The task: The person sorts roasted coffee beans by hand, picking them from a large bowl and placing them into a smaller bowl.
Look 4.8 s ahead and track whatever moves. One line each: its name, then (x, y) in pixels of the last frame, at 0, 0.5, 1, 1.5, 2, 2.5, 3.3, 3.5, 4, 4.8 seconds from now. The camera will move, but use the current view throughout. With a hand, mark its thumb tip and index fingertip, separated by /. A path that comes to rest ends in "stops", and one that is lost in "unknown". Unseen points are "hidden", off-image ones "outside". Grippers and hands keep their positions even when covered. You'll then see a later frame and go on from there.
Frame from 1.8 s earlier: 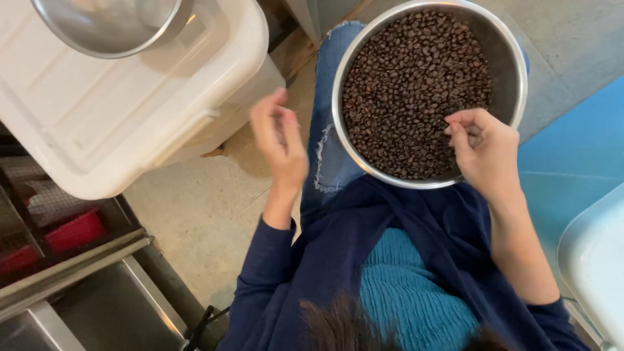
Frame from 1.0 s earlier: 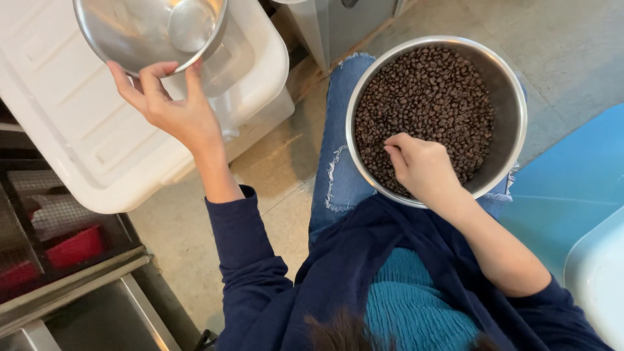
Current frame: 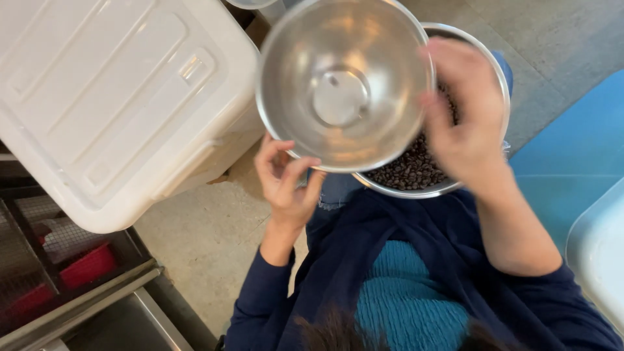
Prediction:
nearly empty steel mixing bowl: (345, 84) (244, 32) (226, 5) (269, 22) (297, 39) (328, 38) (322, 30) (322, 30) (320, 29) (316, 38)
pair of roasted coffee beans: (348, 96) (269, 18) (277, 12) (284, 6) (307, 29) (346, 49) (345, 46) (344, 48) (345, 44) (342, 43)
single roasted coffee bean: hidden hidden hidden hidden (410, 64) (315, 14) (335, 42) (334, 43) (334, 39) (332, 38)
left hand: (327, 163)/(319, 162) (252, 98)/(242, 104) (244, 38)/(223, 40) (274, 84)/(255, 84) (297, 105)/(278, 106) (312, 114)/(296, 114) (308, 108)/(289, 110) (306, 110)/(288, 114) (303, 107)/(285, 112) (298, 109)/(283, 111)
right hand: (423, 96)/(425, 52) (452, 91)/(441, 94) (427, 113)/(425, 99) (384, 108)/(378, 98) (418, 66)/(418, 58) (459, 113)/(445, 105) (443, 117)/(446, 107) (430, 104)/(440, 106) (429, 101)/(414, 105) (466, 118)/(458, 100)

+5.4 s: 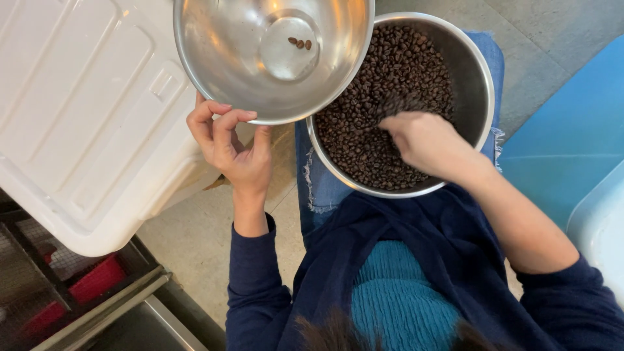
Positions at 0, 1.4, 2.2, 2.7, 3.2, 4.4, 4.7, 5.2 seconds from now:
nearly empty steel mixing bowl: (274, 41) (297, 50) (237, 51) (238, 53) (231, 56) (110, 78) (120, 76) (111, 77)
pair of roasted coffee beans: (304, 44) (323, 48) (281, 33) (280, 41) (273, 41) (169, 64) (174, 66) (167, 64)
single roasted coffee bean: (293, 40) (311, 43) (267, 29) (267, 39) (260, 39) (160, 69) (165, 70) (158, 69)
left hand: (273, 110)/(254, 118) (286, 115)/(268, 117) (246, 116)/(227, 122) (248, 123)/(228, 128) (246, 122)/(227, 130) (170, 131)/(157, 147) (178, 125)/(161, 139) (173, 124)/(138, 130)
right hand: (402, 131)/(382, 127) (446, 98)/(436, 78) (430, 77)/(410, 81) (413, 77)/(393, 82) (412, 76)/(380, 88) (420, 75)/(405, 65) (376, 132)/(368, 114) (405, 79)/(409, 75)

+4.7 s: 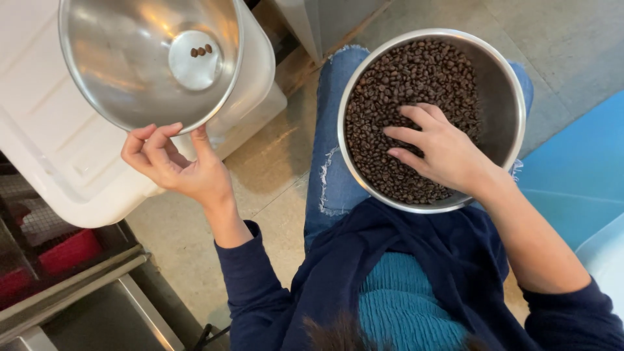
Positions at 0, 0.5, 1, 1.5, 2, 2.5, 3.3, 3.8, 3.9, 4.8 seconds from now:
left hand: (200, 113)/(178, 125) (193, 110)/(156, 111) (316, 141)/(285, 122) (356, 127)/(340, 94) (365, 75)/(380, 74) (375, 68)/(400, 82) (389, 60)/(397, 83) (377, 62)/(398, 82) (375, 64)/(396, 83) (381, 76)/(403, 86)
right hand: (393, 152)/(387, 133) (433, 106)/(437, 103) (397, 81)/(392, 72) (450, 73)/(445, 57) (441, 74)/(438, 73) (442, 94)/(428, 93) (410, 115)/(409, 108) (443, 103)/(445, 103) (464, 98)/(456, 100) (408, 121)/(405, 121)

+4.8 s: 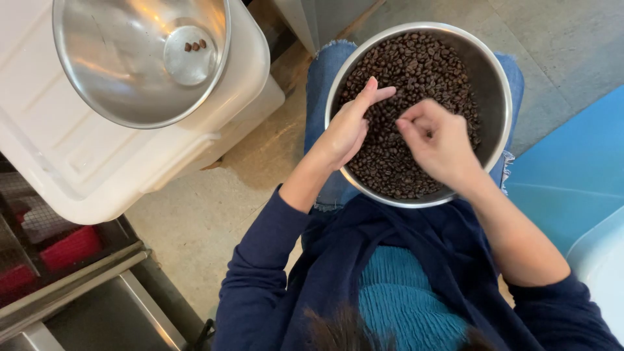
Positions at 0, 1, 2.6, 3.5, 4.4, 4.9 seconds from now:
left hand: (379, 78)/(402, 88) (318, 95)/(331, 106) (313, 106)/(335, 101) (318, 80)/(352, 82) (316, 62)/(334, 75) (318, 81)/(346, 78)
right hand: (406, 124)/(403, 123) (394, 140)/(380, 124) unknown

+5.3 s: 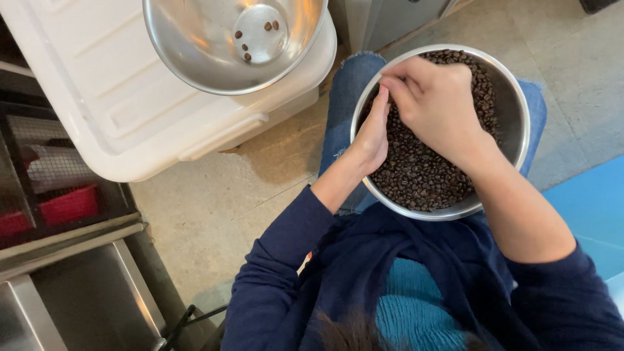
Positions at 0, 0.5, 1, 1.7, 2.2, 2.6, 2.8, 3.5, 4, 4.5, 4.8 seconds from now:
left hand: (383, 76)/(385, 88) (382, 86)/(390, 90) (391, 82)/(423, 94) (387, 81)/(390, 80) (400, 69)/(403, 80) (392, 76)/(404, 85) (392, 76)/(407, 84) (392, 77)/(403, 85) (390, 78)/(418, 101) (385, 80)/(418, 102) (383, 79)/(418, 102)
right hand: (383, 82)/(383, 79) (310, 22)/(336, 20) (477, 107)/(471, 93) (482, 115)/(473, 106) (476, 119)/(468, 108) (474, 106)/(473, 100) (477, 59)/(479, 29) (451, 107)/(434, 92) (456, 119)/(447, 106) (447, 135)/(444, 123) (439, 146)/(432, 135)

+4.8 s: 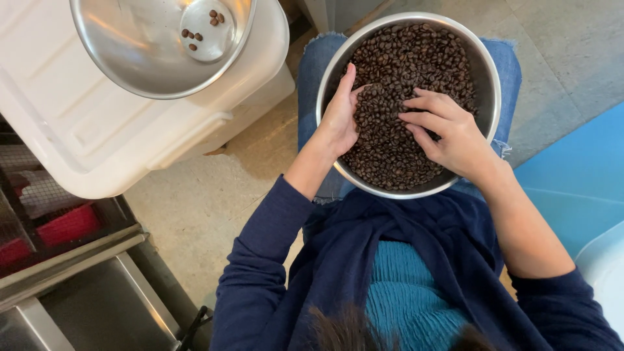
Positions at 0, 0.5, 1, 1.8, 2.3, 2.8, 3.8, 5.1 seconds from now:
left hand: (349, 68)/(390, 86) (347, 68)/(389, 87) (354, 70)/(383, 84) (358, 55)/(359, 67) (352, 60)/(358, 72) (347, 67)/(361, 78) (353, 65)/(361, 75) (358, 65)/(386, 86)
right hand: (413, 130)/(404, 119) (417, 78)/(413, 67) (434, 66)/(435, 67) (409, 113)/(397, 101) (408, 139)/(405, 128) (437, 108)/(434, 100) (397, 97)/(391, 90) (396, 129)/(385, 120)

